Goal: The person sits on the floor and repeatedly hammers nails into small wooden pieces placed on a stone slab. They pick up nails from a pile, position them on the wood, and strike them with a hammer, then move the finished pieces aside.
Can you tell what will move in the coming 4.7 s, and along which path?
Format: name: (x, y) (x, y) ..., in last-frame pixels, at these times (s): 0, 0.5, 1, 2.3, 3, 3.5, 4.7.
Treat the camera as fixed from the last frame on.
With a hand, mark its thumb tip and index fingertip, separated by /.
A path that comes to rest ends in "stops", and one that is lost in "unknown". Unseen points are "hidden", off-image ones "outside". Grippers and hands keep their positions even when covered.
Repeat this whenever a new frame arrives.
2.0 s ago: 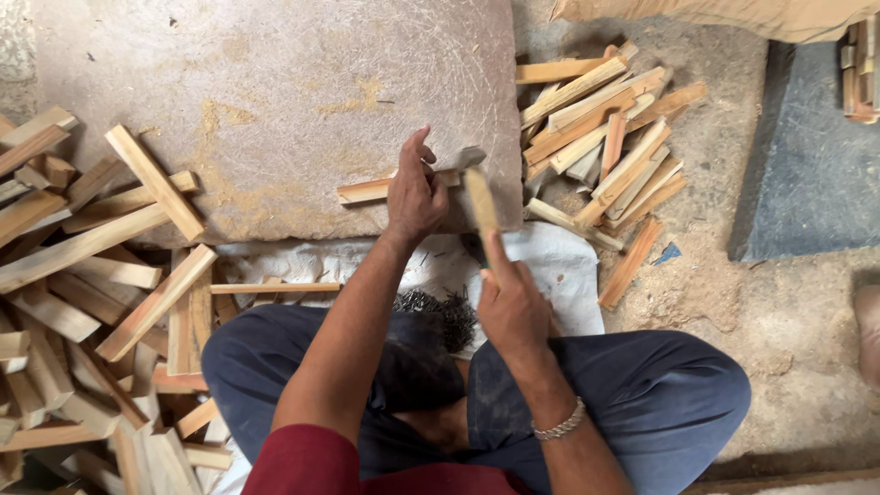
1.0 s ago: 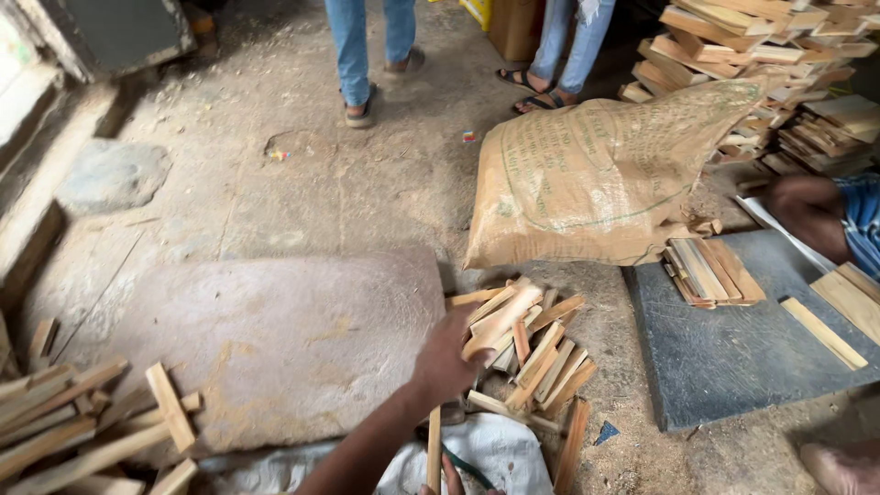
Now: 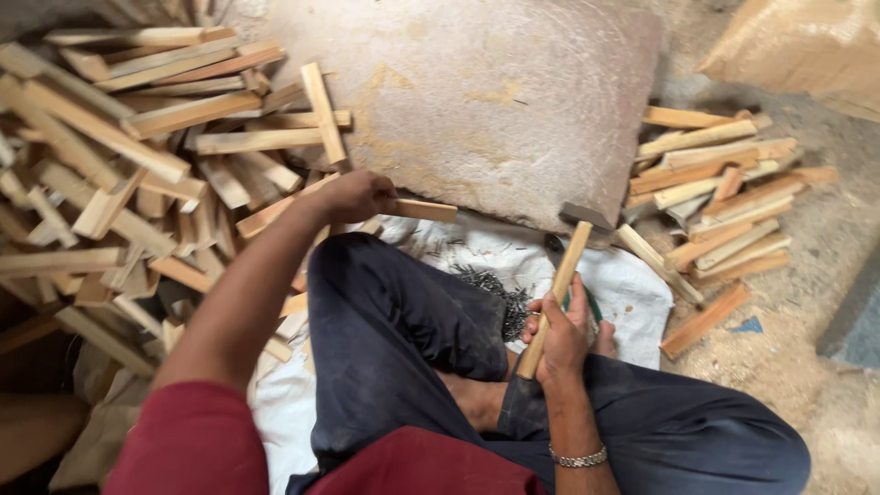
wooden-handled hammer: (561, 282) (558, 282) (574, 280) (574, 280) (572, 280) (573, 285) (590, 223)
orange-tan wooden strip: (410, 209) (539, 177) (531, 169) (531, 169) (531, 169) (529, 163) (514, 159)
left hand: (391, 213)/(392, 205) (507, 173)/(508, 176) (512, 293)/(510, 283) (515, 279)/(507, 281) (539, 187)/(543, 181) (549, 175)/(551, 171) (553, 190)/(554, 139)
right hand: (548, 296)/(570, 270) (546, 296)/(569, 271) (548, 298)/(583, 273) (548, 297)/(586, 269) (548, 298)/(582, 273) (548, 301)/(583, 276) (564, 273)/(598, 237)

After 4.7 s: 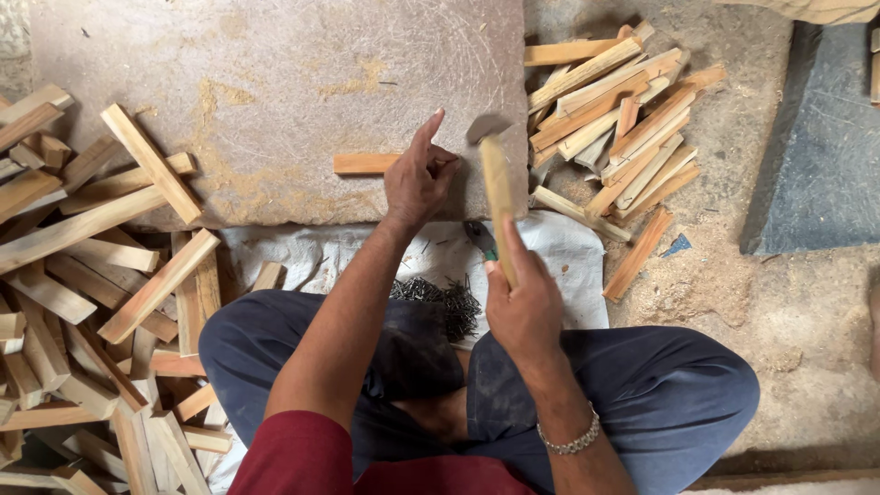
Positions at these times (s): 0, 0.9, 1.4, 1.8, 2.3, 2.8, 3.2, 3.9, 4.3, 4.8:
wooden-handled hammer: (499, 203) (497, 208) (492, 272) (496, 275) (498, 251) (499, 252) (500, 265) stops
orange-tan wooden strip: (393, 164) (397, 164) (418, 164) (405, 155) (389, 167) stops
left hand: (457, 166)/(439, 113) (433, 163)/(425, 111) (450, 152)/(458, 137) (353, 148)/(330, 145) (454, 315)/(453, 294) (462, 305)/(458, 298) (448, 285)/(443, 279) (418, 191)/(418, 199) (428, 150)/(435, 145) (431, 152)/(438, 150)
right hand: (489, 264)/(511, 217) (485, 271)/(507, 228) (475, 302)/(504, 260) (474, 302)/(504, 257) (479, 280)/(514, 235) (481, 279)/(511, 229) (481, 295)/(508, 250) (477, 294)/(505, 252) stops

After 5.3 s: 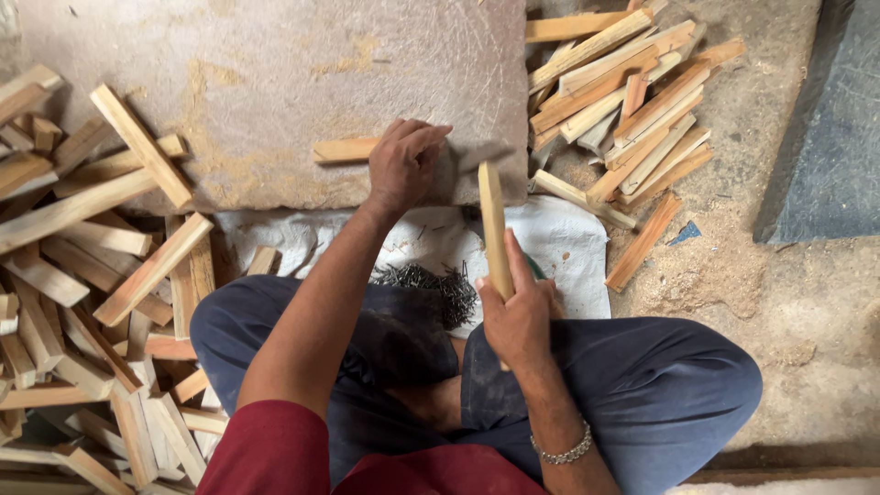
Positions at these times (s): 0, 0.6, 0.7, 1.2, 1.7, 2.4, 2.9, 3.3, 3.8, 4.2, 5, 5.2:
wooden-handled hammer: (496, 241) (489, 174) (488, 179) (480, 192) (478, 249) (472, 262) (477, 257) (477, 258) (479, 265) (489, 260) (499, 236) (503, 243)
orange-tan wooden strip: (377, 148) (375, 148) (377, 149) (378, 148) (380, 148) (607, 107) stops
orange-streaked wooden strip: (153, 268) (153, 268) (153, 268) (153, 268) (153, 268) (153, 268) (152, 264) (170, 241) (382, 137) (405, 145) (385, 153) (385, 153)
left hand: (437, 139)/(445, 132) (444, 145)/(426, 92) (445, 147)/(425, 90) (419, 143)/(408, 82) (421, 141)/(414, 86) (563, 95)/(541, 24) (192, 247)/(176, 236) (199, 223)/(195, 213) (379, 127)/(385, 124) (420, 132)/(423, 131) (469, 286)/(465, 282) (469, 284)/(461, 279)
right hand: (479, 280)/(508, 229) (477, 244)/(500, 194) (473, 245)/(495, 198) (474, 249)/(492, 209) (464, 274)/(497, 228) (459, 285)/(486, 244) (462, 280)/(487, 238) (464, 282)/(487, 240) (464, 288)/(490, 246) (467, 287)/(498, 248) (479, 268)/(511, 219) (481, 271)/(513, 225)

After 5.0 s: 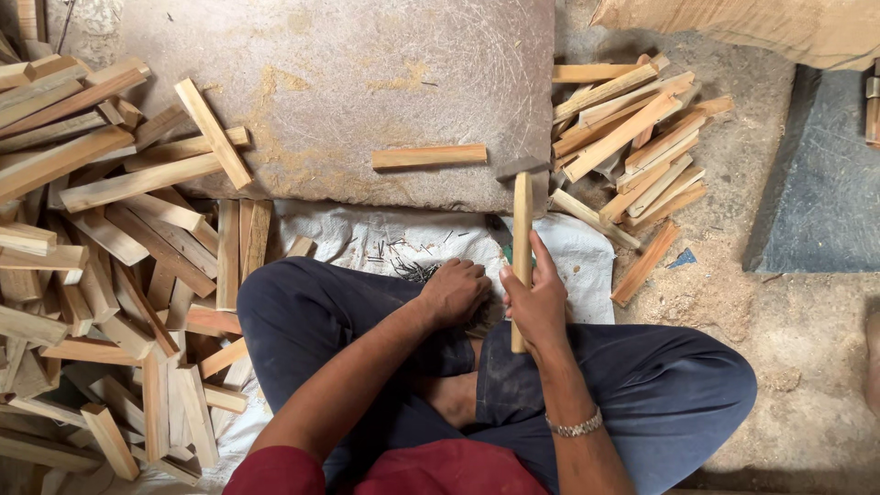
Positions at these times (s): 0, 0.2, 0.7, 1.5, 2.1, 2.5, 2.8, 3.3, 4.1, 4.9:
wooden-handled hammer: (521, 245) (523, 252) (520, 251) (528, 250) (528, 246) (521, 238) (504, 223) (513, 249) (515, 248) (534, 179)
left hand: (484, 296)/(480, 292) (485, 292)/(478, 288) (457, 253)/(457, 236) (481, 272)/(468, 272) (484, 271)/(473, 271) (468, 264)/(462, 264) (445, 224)/(445, 219) (463, 149)/(468, 135) (472, 151)/(471, 150) (476, 162)/(457, 108)
right hand: (501, 271)/(532, 231) (503, 275)/(532, 237) (502, 276)/(528, 240) (517, 268)/(535, 236) (515, 265)/(533, 233) (502, 266)/(531, 228) (489, 260)/(516, 219) (502, 268)/(518, 239) (516, 279)/(505, 260) (514, 253)/(549, 220)

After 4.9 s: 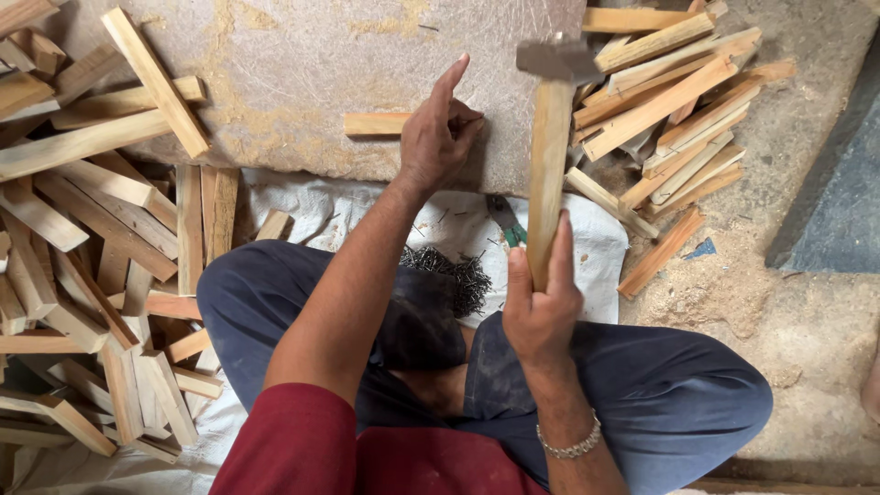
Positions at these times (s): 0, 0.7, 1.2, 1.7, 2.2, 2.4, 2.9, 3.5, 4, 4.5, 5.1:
wooden-handled hammer: (547, 162) (517, 182) (527, 229) (523, 236) (510, 192) (522, 209) (520, 215) (515, 214) (516, 210) (517, 211) (510, 176)
left hand: (479, 125)/(460, 58) (446, 119)/(447, 53) (475, 91)/(491, 59) (371, 120)/(340, 105) (470, 280)/(463, 266) (470, 271)/(465, 271) (469, 243)/(471, 236) (438, 154)/(441, 150) (459, 104)/(464, 94) (464, 106)/(467, 102) (476, 118)/(455, 52)
right hand: (515, 250)/(559, 212) (500, 251)/(537, 216) (498, 270)/(507, 249) (496, 271)/(508, 249) (495, 236)/(527, 201) (504, 260)/(525, 225) (498, 266)/(518, 232) (491, 263)/(512, 229) (492, 266)/(514, 231) (492, 268)/(513, 234) (500, 238)/(536, 204)

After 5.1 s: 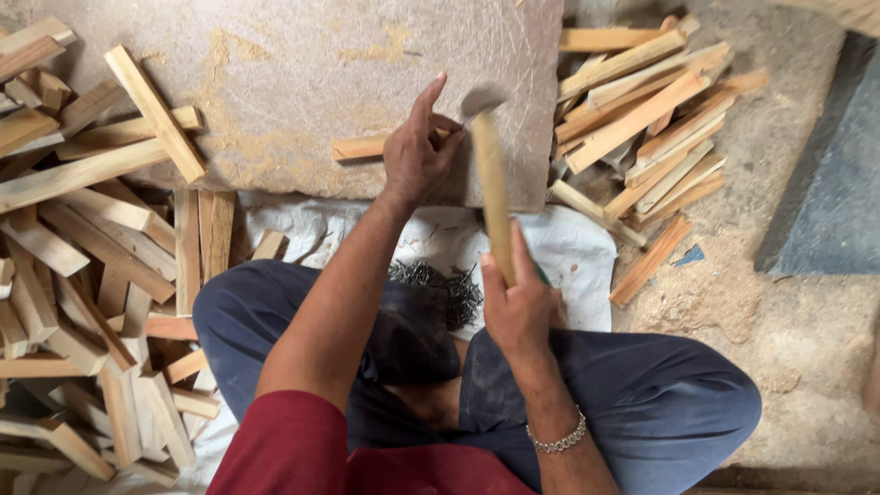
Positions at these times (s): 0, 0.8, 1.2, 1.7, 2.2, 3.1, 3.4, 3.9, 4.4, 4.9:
wooden-handled hammer: (495, 190) (506, 188) (509, 247) (499, 251) (502, 243) (500, 249) (507, 236) (506, 223) (506, 224) (508, 237)
orange-streaked wooden strip: (392, 143) (398, 142) (397, 142) (510, 146) (649, 151) stops
light yellow wooden strip: (154, 113) (154, 113) (154, 113) (154, 113) (156, 109) (414, 139) (405, 141) stops
left hand: (463, 136)/(439, 75) (435, 136)/(428, 76) (451, 139)/(447, 97) (541, 149)/(543, 108) (223, 134)/(163, 133) (364, 150)/(379, 146) (428, 234)/(437, 226) (476, 290)/(471, 286) (477, 272)/(476, 267) (435, 211)/(436, 205)
right hand: (487, 250)/(521, 216) (490, 254)/(525, 221) (497, 289)/(501, 263) (484, 285)/(483, 269) (493, 276)/(485, 260) (492, 278)/(486, 255) (489, 278)/(510, 249) (490, 268)/(506, 234) (490, 265)/(508, 231) (496, 276)/(502, 242)

